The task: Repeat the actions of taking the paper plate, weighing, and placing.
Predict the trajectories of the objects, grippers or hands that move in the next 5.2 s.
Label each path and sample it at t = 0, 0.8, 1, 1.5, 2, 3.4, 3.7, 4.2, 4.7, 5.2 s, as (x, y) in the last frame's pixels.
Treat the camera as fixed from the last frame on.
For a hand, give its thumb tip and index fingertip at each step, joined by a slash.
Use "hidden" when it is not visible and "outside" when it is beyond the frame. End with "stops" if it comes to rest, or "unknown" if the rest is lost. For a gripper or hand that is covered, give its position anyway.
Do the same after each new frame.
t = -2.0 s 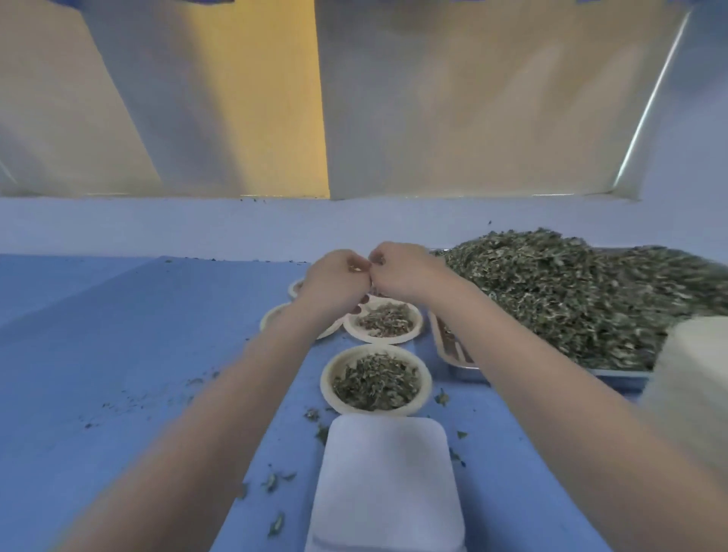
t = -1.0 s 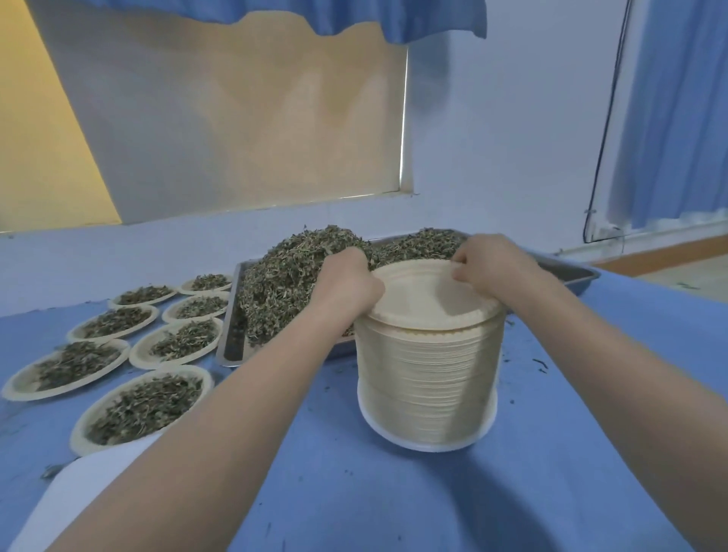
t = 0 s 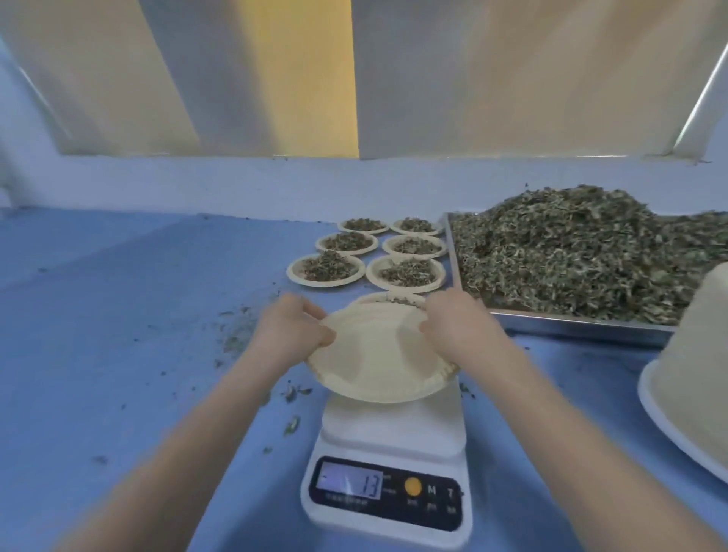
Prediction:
beige paper plate: (382, 352) (403, 376) stops
handful of dried leaves: hidden hidden hidden hidden (501, 271) (488, 238) (435, 254) (404, 371) stops
left hand: (329, 336)/(327, 324) (327, 320)/(319, 312) (330, 325)/(321, 314) (384, 312)/(373, 276) (488, 286)/(486, 252) (480, 268)/(488, 228) (432, 298)/(444, 252) (356, 311)/(376, 303) (339, 309)/(344, 301) (338, 322)/(345, 315)
right hand: (431, 319)/(430, 324) (451, 291)/(446, 306) (450, 292)/(447, 310) (465, 277)/(469, 259) (527, 271)/(541, 252) (482, 261)/(480, 235) (434, 281)/(424, 260) (410, 321)/(406, 296) (437, 307)/(425, 308) (441, 312)/(435, 311)

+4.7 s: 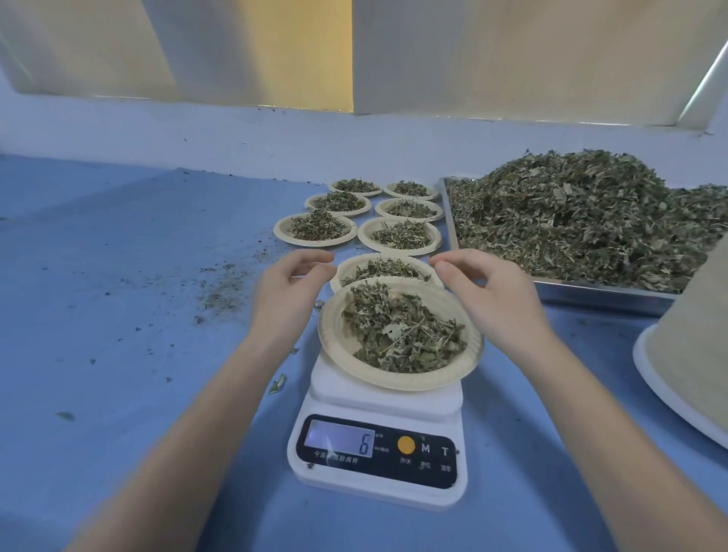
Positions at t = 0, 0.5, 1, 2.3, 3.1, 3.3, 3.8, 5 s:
pinch of dried leaves: hidden hidden (485, 257) (408, 294) hidden hidden hidden hidden
left hand: (331, 264)/(337, 255) (330, 278)/(337, 270) (355, 240)/(362, 233) (341, 260)/(346, 254) (336, 259)/(342, 253) (339, 262)/(343, 254) stops
right hand: (437, 264)/(425, 264) (441, 270)/(434, 269) (482, 265)/(495, 253) (431, 303)/(382, 252) (453, 259)/(419, 229) (454, 277)/(422, 261) (378, 316)/(354, 281) (412, 246)/(407, 238)

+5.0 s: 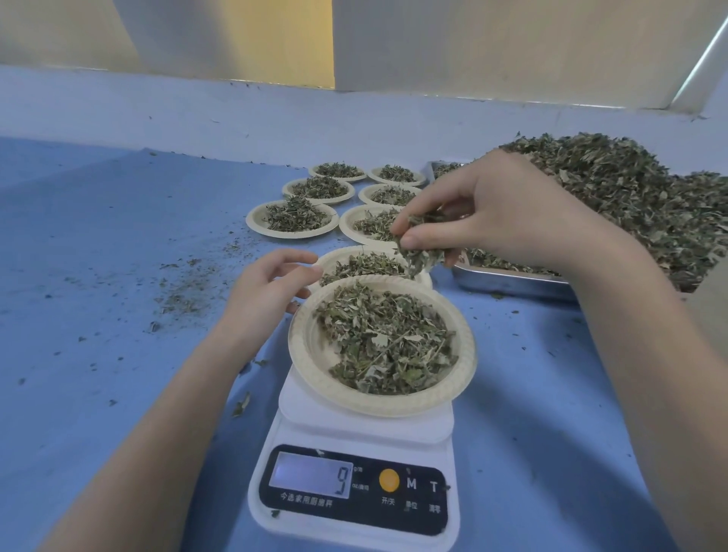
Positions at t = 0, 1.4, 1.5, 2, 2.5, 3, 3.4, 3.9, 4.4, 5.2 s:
beige paper plate: (382, 345) (382, 345) (382, 345) (382, 345) (382, 345) (382, 345) (382, 345) (384, 348) (249, 220) (242, 269)
handful of dried leaves: (384, 340) (384, 340) (384, 340) (384, 340) (384, 340) (384, 340) (384, 340) (387, 346) (257, 222) (257, 278)
pinch of dried leaves: hidden (344, 308) (344, 311) (379, 238) (397, 235) (420, 222) (468, 251) hidden hidden hidden
left hand: (317, 264)/(320, 256) (307, 267)/(314, 255) (309, 266)/(314, 255) (309, 264)/(315, 254) (309, 266)/(315, 254) (308, 265)/(313, 255) (308, 265)/(313, 255) (305, 291)/(285, 326) (180, 209)/(189, 234) (177, 267)/(180, 271)
right hand: (396, 246)/(391, 236) (305, 335)/(320, 298) (312, 333)/(319, 306) (381, 226)/(369, 231) (397, 219)/(389, 219) (421, 204)/(413, 206) (468, 255)/(472, 250) (438, 284)/(462, 333) (315, 192)/(316, 206) (283, 241)/(302, 245)

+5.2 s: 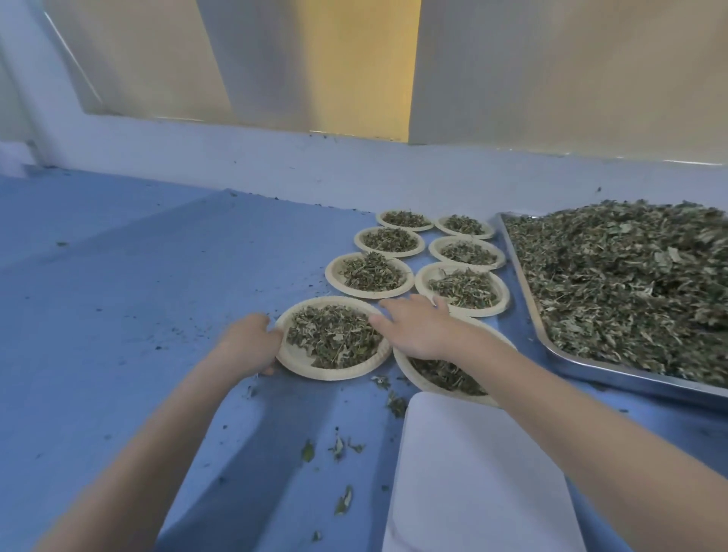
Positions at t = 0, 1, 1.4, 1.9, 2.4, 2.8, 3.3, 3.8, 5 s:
beige paper plate: hidden outside outside (698, 322) (454, 438) (470, 440) stops
left hand: (271, 328)/(270, 329) outside outside (679, 278)/(649, 261) (414, 408)/(406, 401) (408, 364)/(388, 369) (375, 371)/(378, 374) (406, 382)/(403, 372) (580, 352)/(566, 306)
right hand: (372, 311)/(384, 310) outside outside outside (513, 394)/(506, 381) (524, 354)/(519, 332) (560, 358)/(533, 338) (569, 351)/(541, 328) (602, 319)/(605, 297)

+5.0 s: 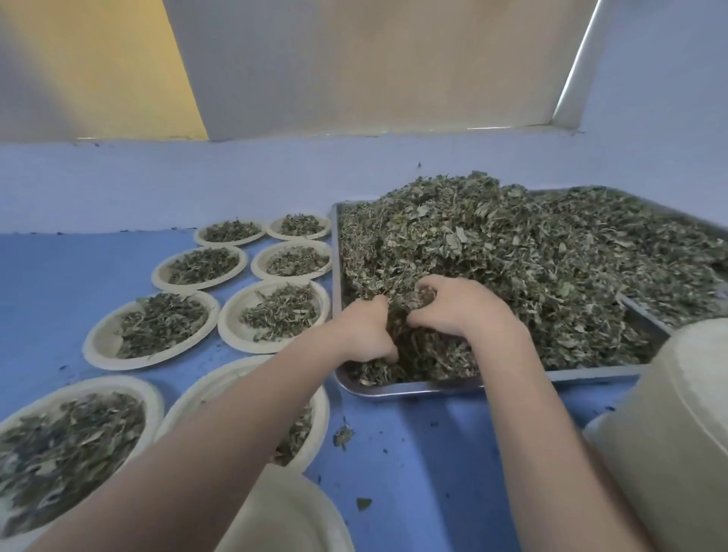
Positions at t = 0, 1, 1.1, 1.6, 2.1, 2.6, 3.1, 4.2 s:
handful of dried leaves: (407, 316) (405, 289) (404, 279) (250, 364) outside stops
left hand: (397, 360)/(384, 306) (392, 320)/(375, 268) (383, 307)/(381, 283) (207, 340)/(282, 348) outside/(98, 525) outside/(98, 474) (135, 551)/(129, 500) (171, 411)/(186, 387)
right hand: (408, 319)/(416, 289) (397, 270)/(401, 246) (390, 260)/(398, 228) (221, 379)/(200, 342) outside outside outside/(168, 547) (376, 336)/(369, 323)

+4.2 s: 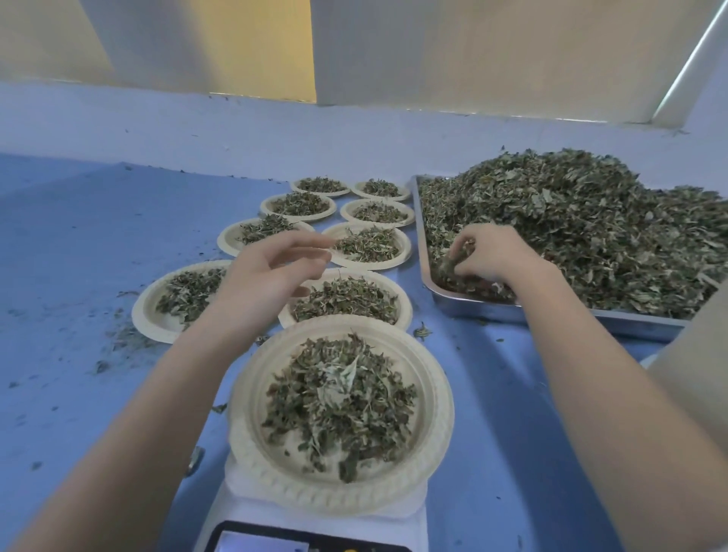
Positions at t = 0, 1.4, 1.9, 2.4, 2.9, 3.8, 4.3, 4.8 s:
beige paper plate: (341, 412) (341, 412) (341, 412) (341, 412) (344, 398) (236, 248) (348, 391) (339, 416)
handful of dried leaves: (340, 402) (340, 402) (340, 402) (340, 402) (335, 409) (208, 245) (330, 396) (327, 421)
pinch of dried leaves: (458, 262) (443, 230) (362, 350) (362, 350) (361, 357) hidden hidden hidden
pinch of dried leaves: hidden hidden hidden hidden hidden (206, 184) (342, 290) (338, 330)
left hand: (321, 258)/(337, 240) (309, 269)/(320, 257) (304, 272)/(313, 260) (306, 279)/(314, 266) (284, 327)/(280, 344) (136, 196)/(157, 194) (275, 318)/(293, 311) (261, 333)/(272, 329)
right hand: (456, 269)/(451, 256) (443, 225)/(439, 212) (373, 270)/(332, 241) (373, 275)/(343, 258) (386, 326)/(412, 356) (140, 167)/(165, 147) (297, 275)/(300, 276) (310, 306)/(306, 303)

